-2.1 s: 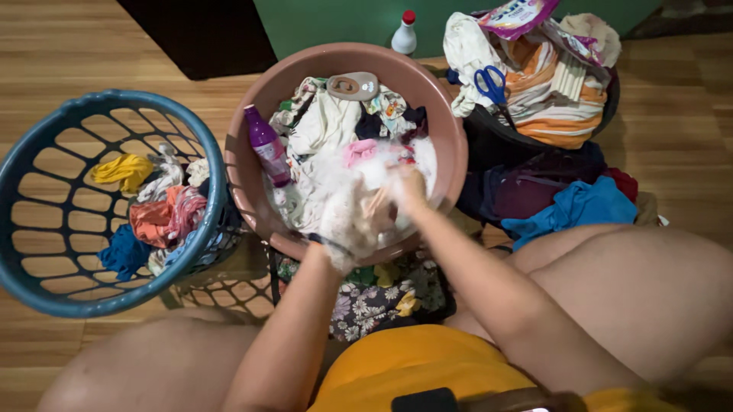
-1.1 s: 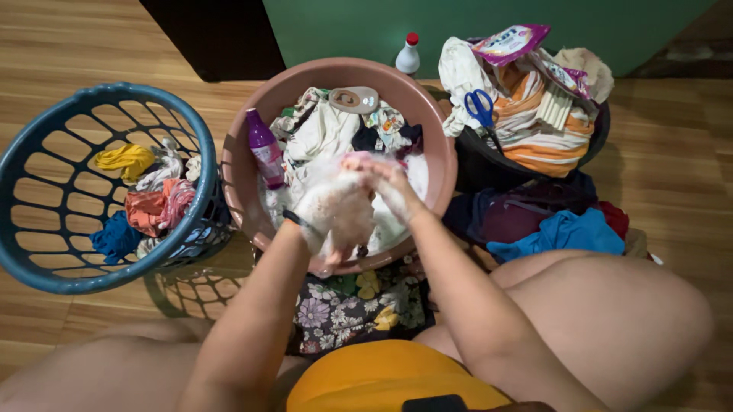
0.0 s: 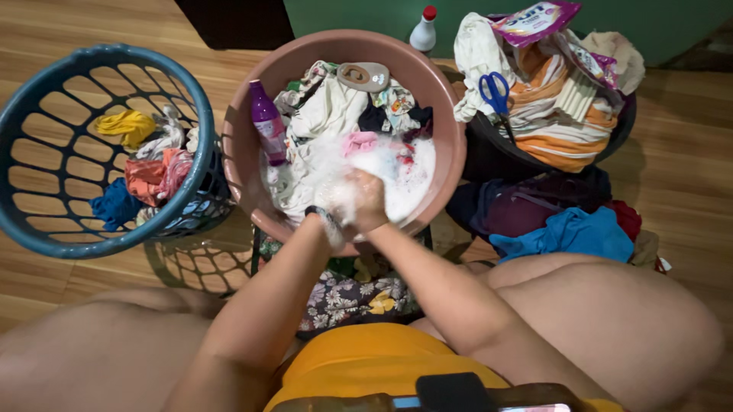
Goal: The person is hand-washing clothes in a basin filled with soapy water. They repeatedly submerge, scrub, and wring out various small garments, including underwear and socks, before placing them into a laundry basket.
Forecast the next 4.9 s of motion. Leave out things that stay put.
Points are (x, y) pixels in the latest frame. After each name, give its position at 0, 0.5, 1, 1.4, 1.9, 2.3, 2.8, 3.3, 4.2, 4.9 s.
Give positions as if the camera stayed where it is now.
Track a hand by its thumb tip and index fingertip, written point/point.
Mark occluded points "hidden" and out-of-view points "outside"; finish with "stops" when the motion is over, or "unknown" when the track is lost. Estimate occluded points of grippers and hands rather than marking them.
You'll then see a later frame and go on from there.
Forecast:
peach underwear: (347, 197) (357, 203) (334, 193) (344, 203) (332, 192) (353, 189) (338, 205) (334, 200) (348, 225) (342, 204)
left hand: (348, 175)/(363, 175) (342, 182)/(361, 182) (309, 158)/(341, 150) (335, 173)/(354, 175) (343, 175)/(354, 173) (338, 174)/(346, 169) (337, 203)/(342, 185) (348, 181)/(355, 181) (342, 198)/(344, 200) (355, 184)/(362, 186)
right hand: (354, 175)/(346, 173) (374, 166)/(369, 161) (347, 188)/(345, 168) (345, 174)/(344, 160) (329, 196)/(330, 186) (370, 166)/(370, 161) (345, 192)/(343, 177) (318, 189)/(313, 182) (353, 187)/(345, 190) (344, 192)/(338, 182)

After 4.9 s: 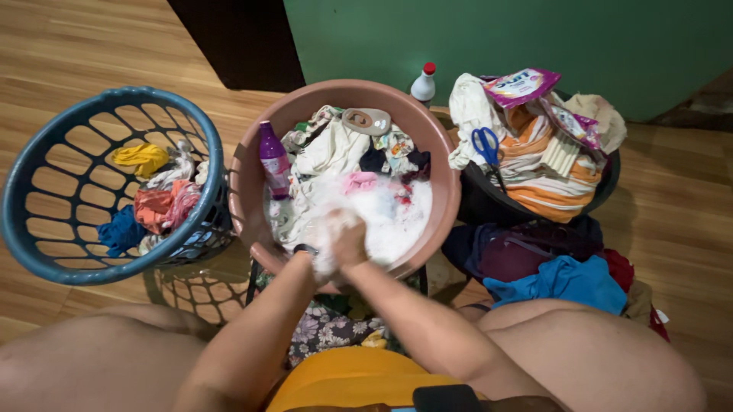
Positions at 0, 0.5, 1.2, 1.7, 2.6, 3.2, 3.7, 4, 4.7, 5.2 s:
peach underwear: (334, 231) (346, 243) (326, 230) (341, 237) (337, 219) (319, 222) (332, 224) (345, 237) (330, 226) (347, 241)
left hand: (348, 213)/(354, 215) (348, 224)/(354, 228) (290, 204)/(298, 202) (345, 215)/(350, 211) (343, 194)/(340, 177) (325, 196)/(330, 193) (327, 202)/(336, 205) (343, 218)/(345, 217) (317, 205)/(333, 209) (348, 225)/(352, 229)
right hand: (337, 220)/(332, 211) (356, 204)/(355, 208) (343, 222)/(337, 213) (347, 213)/(344, 205) (358, 188)/(346, 190) (306, 222)/(303, 216) (337, 214)/(337, 210) (345, 209)/(341, 214) (338, 207)/(337, 205) (363, 207)/(363, 200)

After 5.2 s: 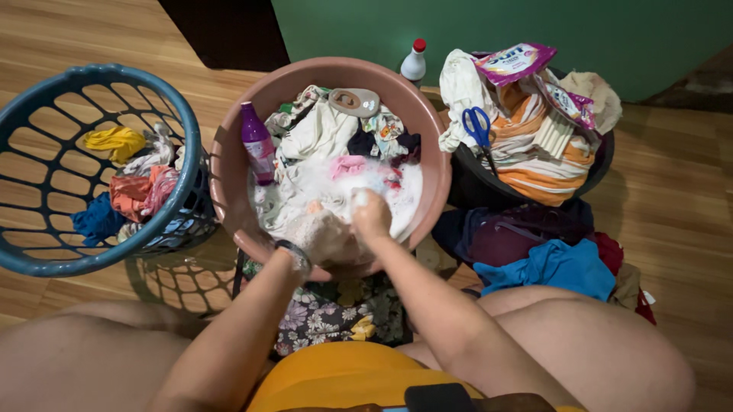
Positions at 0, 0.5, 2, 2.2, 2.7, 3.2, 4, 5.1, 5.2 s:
peach underwear: (340, 235) (344, 226) (343, 208) (341, 200) (319, 221) (348, 211) (340, 226) (316, 213) (317, 217)
left hand: (342, 218)/(346, 222) (342, 220)/(346, 220) (331, 223)/(335, 214) (315, 214)/(323, 212) (333, 197)/(338, 192) (298, 222)/(294, 221) (336, 255)/(335, 250) (325, 188)/(336, 190) (324, 189)/(334, 191)
right hand: (357, 199)/(357, 192) (338, 173)/(337, 184) (348, 175)/(340, 177) (377, 152)/(355, 153) (298, 213)/(304, 213) (414, 175)/(420, 181) (361, 253)/(364, 250) (296, 213)/(307, 196) (302, 218)/(313, 199)

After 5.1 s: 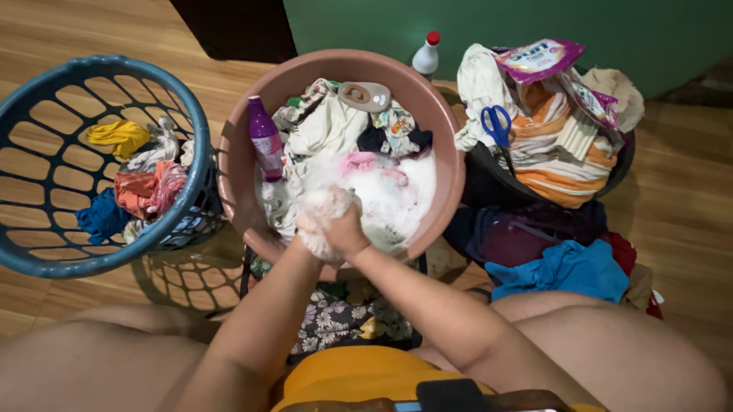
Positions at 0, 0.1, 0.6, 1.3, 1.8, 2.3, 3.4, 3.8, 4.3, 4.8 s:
peach underwear: (329, 212) (329, 215) (361, 211) (357, 207) (347, 202) (360, 193) (340, 201) (350, 199) (343, 230) (345, 211)
left hand: (337, 185)/(348, 187) (336, 187)/(345, 188) (328, 194)/(344, 198) (323, 185)/(329, 182) (301, 156)/(317, 157) (279, 175)/(301, 169) (329, 171)/(342, 175) (338, 177)/(348, 181) (329, 204)/(329, 201) (331, 180)/(353, 191)
right hand: (309, 211)/(320, 194) (314, 216)/(326, 197) (390, 192)/(392, 186) (387, 200)/(388, 182) (397, 201)/(392, 202) (441, 147)/(410, 154) (328, 192)/(329, 189) (339, 194)/(336, 194) (358, 206)/(365, 195) (352, 170)/(343, 176)

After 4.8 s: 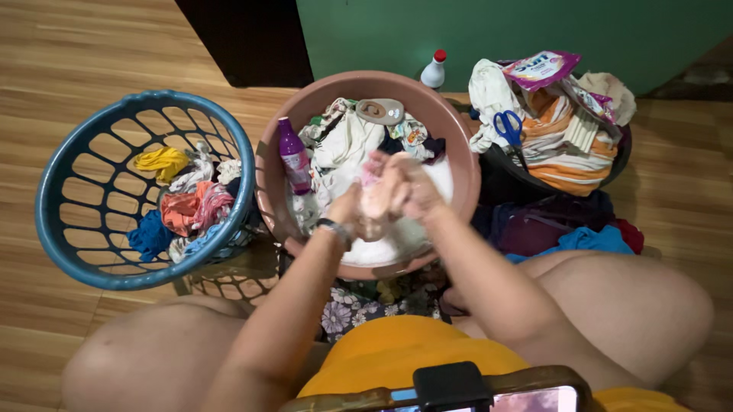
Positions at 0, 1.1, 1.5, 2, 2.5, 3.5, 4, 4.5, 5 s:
peach underwear: (374, 204) (367, 218) (350, 204) (355, 202) (364, 208) (375, 213) (372, 219) (366, 186) (370, 189)
left hand: (356, 179)/(376, 188) (379, 201)/(381, 197) (330, 160)/(347, 166) (335, 180)/(351, 191) (376, 211)/(372, 209) (375, 189)/(384, 197) (368, 200)/(369, 203) (300, 177)/(314, 172) (286, 179)/(298, 174)
right hand: (384, 163)/(376, 170) (356, 172)/(357, 178) (377, 219)/(368, 209) (356, 186)/(355, 189) (355, 192)/(359, 197) (378, 172)/(377, 178) (380, 179)/(370, 186) (429, 161)/(418, 165) (438, 157)/(436, 160)

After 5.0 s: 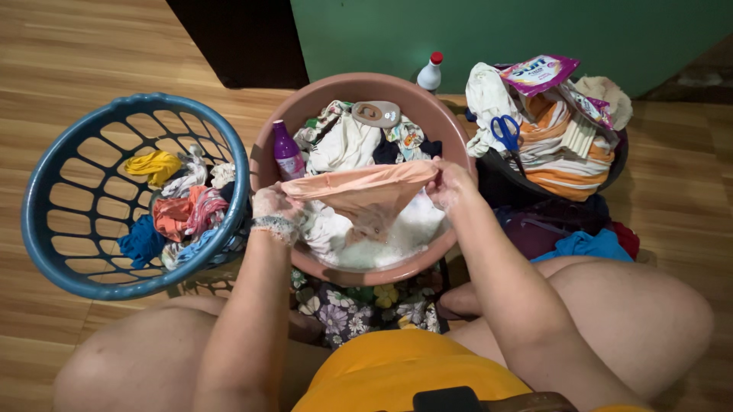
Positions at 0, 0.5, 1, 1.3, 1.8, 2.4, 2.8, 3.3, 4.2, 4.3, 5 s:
peach underwear: (366, 192) (367, 200) (364, 201) (369, 205) (377, 210) (373, 208) (381, 212) (378, 231) (352, 217) (354, 214) (371, 212)
left hand: (281, 183)/(293, 178) (350, 169)/(355, 164) (363, 196)/(361, 186) (346, 171)/(358, 175) (356, 178)/(373, 174) (355, 165)/(368, 183) (362, 189)/(370, 189) (361, 212)/(362, 209) (353, 188)/(361, 193) (359, 195)/(365, 196) (365, 224)/(367, 209)
right hand: (436, 160)/(434, 163) (381, 188)/(372, 169) (360, 159)/(352, 165) (365, 206)/(364, 179) (368, 205)/(365, 180) (380, 204)/(376, 192) (382, 205)/(370, 191) (377, 222)/(375, 212) (374, 203)/(369, 209) (374, 197)/(370, 198) (384, 190)/(374, 189)

